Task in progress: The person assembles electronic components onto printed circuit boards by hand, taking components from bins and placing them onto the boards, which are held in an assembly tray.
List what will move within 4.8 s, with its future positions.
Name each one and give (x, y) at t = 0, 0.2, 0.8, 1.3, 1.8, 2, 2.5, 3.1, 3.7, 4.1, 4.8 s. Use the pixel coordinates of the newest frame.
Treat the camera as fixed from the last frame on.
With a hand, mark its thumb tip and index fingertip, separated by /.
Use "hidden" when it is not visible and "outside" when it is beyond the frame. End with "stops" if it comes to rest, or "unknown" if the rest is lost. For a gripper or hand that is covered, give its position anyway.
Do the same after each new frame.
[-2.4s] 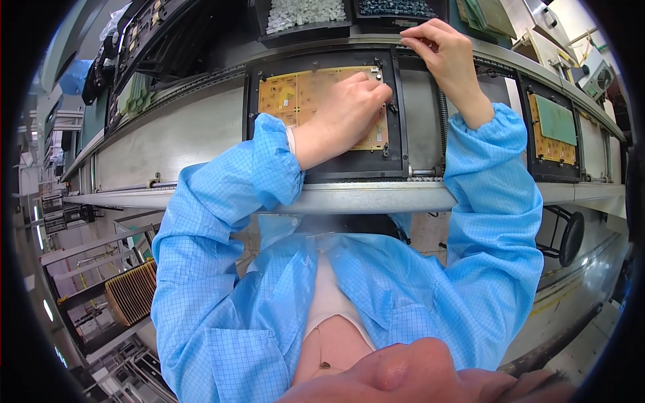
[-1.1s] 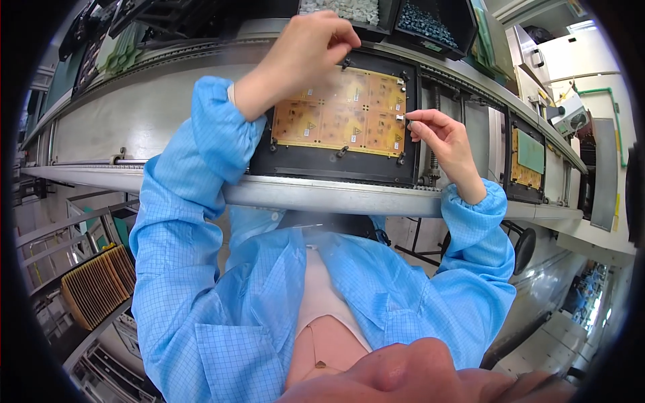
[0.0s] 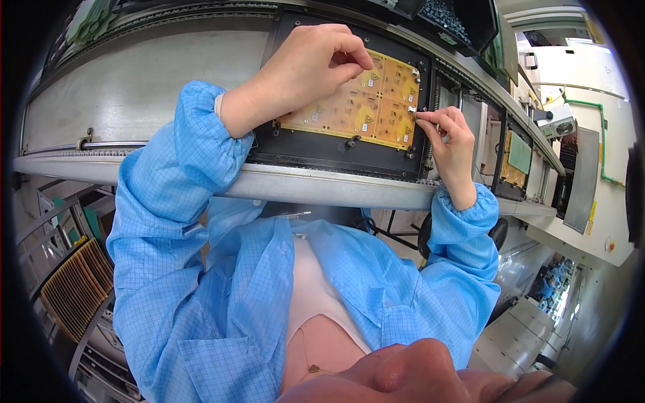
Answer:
small white connector: (370, 69) (370, 69) (370, 63) (367, 74) (377, 66) (400, 74) (416, 64) (428, 68) (414, 68) (412, 71) (411, 73)
small dark blue component: (415, 117) (416, 118) (415, 118) (436, 128) stops
small dark blue component: hidden hidden hidden hidden hidden outside (442, 53) (423, 70) (439, 65) (432, 69) (432, 72)
left hand: (359, 68)/(366, 63) (361, 69)/(368, 65) (358, 64)/(365, 60) (354, 76)/(359, 69) (356, 66)/(357, 61) (376, 66)/(376, 64) (391, 60)/(396, 54) (407, 58)/(405, 52) (392, 62)/(399, 50) (389, 62)/(395, 57) (390, 62)/(392, 61)
right hand: (424, 122)/(422, 112) (424, 123)/(424, 114) (422, 120)/(425, 114) outside (420, 1)/outside outside (443, 57)/(440, 48) (427, 74)/(422, 65) (437, 71)/(432, 61) (435, 72)/(428, 64) (434, 76)/(427, 67)

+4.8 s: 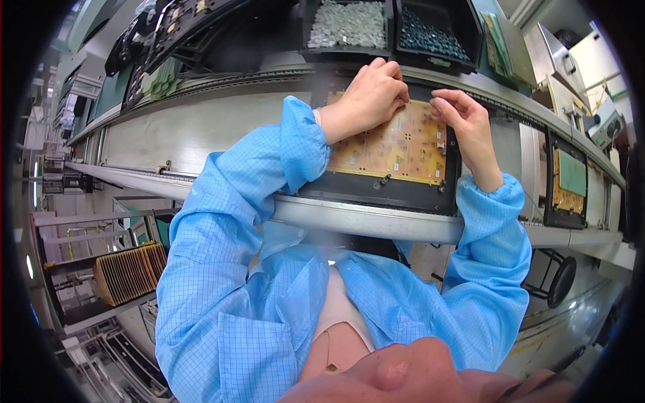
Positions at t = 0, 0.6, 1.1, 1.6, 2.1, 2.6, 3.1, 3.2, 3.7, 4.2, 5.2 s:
black assembly tray with yellow circuit boards: (388, 141) (388, 141) (388, 141) (388, 141) (388, 141) (402, 136) (359, 134) stops
small white connector: (405, 103) (375, 97) stops
small white connector: hidden hidden (356, 68) (356, 64) (356, 69) (351, 93) (357, 102) (357, 103) (373, 131) (379, 130) (395, 135)
small dark blue component: (432, 97) (422, 107) (404, 105) (403, 105) (400, 105) (378, 103) stops
small dark blue component: hidden hidden hidden hidden hidden hidden hidden hidden (432, 38) (417, 88) (403, 135)
left hand: (398, 98)/(400, 97) (360, 36)/(362, 32) (348, 69)/(349, 68) (348, 67)/(349, 65) (347, 70)/(351, 67) (341, 94)/(345, 90) (348, 102)/(351, 100) (351, 103)/(352, 101) (365, 131)/(366, 126) (374, 134)/(372, 128) (351, 36)/(348, 40)
right hand: (438, 101)/(433, 94) (439, 110)/(433, 103) (427, 109)/(425, 103) (432, 109)/(429, 103) (429, 110)/(419, 99) (475, 90)/(481, 80) (442, 34)/(441, 28) (441, 34)/(439, 30) (443, 42)/(437, 36) (427, 92)/(421, 82) (410, 136)/(405, 129)

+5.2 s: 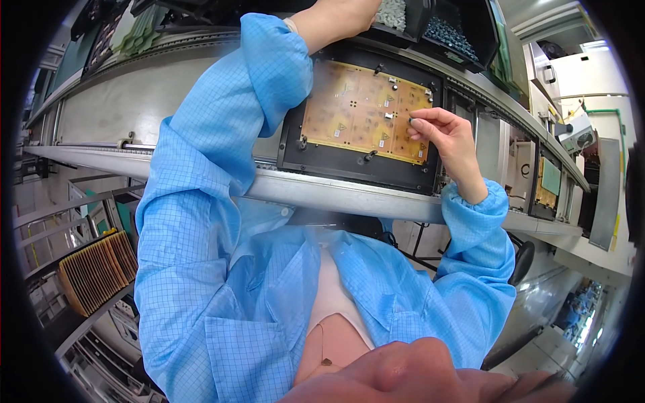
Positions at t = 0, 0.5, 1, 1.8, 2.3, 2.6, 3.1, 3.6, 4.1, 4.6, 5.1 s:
small white connector: hidden hidden (337, 26) (365, 75) (372, 71) (376, 70) (377, 73) stops
small dark blue component: (411, 120) (388, 121) (389, 121) (412, 128) stops
small dark blue component: hidden hidden hidden hidden hidden (438, 10) (455, 18) (436, 65) (423, 83) (378, 78) (370, 78)
left hand: (368, 12)/(362, 15) (367, 12)/(369, 12) (360, 28)/(356, 21) (366, 80)/(370, 82) (362, 72)/(361, 74) (363, 70)/(362, 66) (363, 72)/(361, 68) (364, 14)/(362, 19) (371, 18)/(363, 15) (377, 44)/(378, 43) (356, 66)/(358, 61)
right hand: (416, 122)/(410, 114) (405, 124)/(404, 118) (407, 124)/(410, 120) (448, 13)/(456, 13) (431, 17)/(431, 13) (437, 10)/(443, 10) (452, 19)/(462, 23) (435, 63)/(424, 61) (429, 79)/(414, 78) (393, 81)/(388, 80) (393, 80)/(393, 74)

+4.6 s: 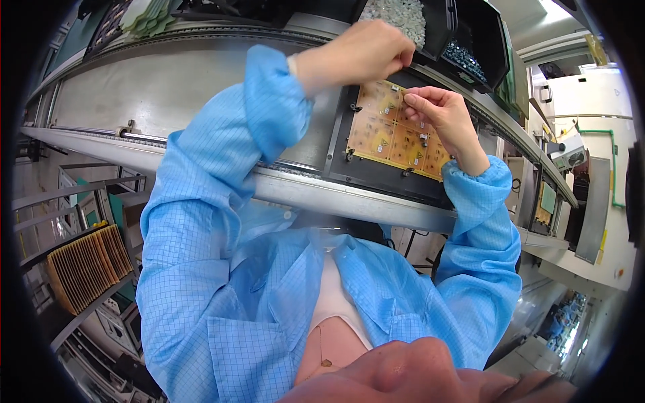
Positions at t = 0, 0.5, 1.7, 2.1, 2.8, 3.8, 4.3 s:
small white connector: hidden (385, 78) (393, 90) (400, 113) (396, 124) (406, 128) (406, 128)
small dark blue component: hidden hidden hidden (459, 34) (452, 59) (413, 132) (411, 136)
left hand: (401, 60)/(400, 58) (379, 79)/(381, 73) (386, 91)/(386, 87) (395, 111)/(393, 105) (389, 120)/(387, 117) (382, 108)/(380, 105) (381, 107)/(380, 104)
right hand: (409, 97)/(404, 94) (408, 95)/(408, 88) (456, 50)/(459, 46) (461, 38)/(463, 35) (454, 62)/(456, 54) (418, 137)/(416, 131) (420, 140)/(421, 131)

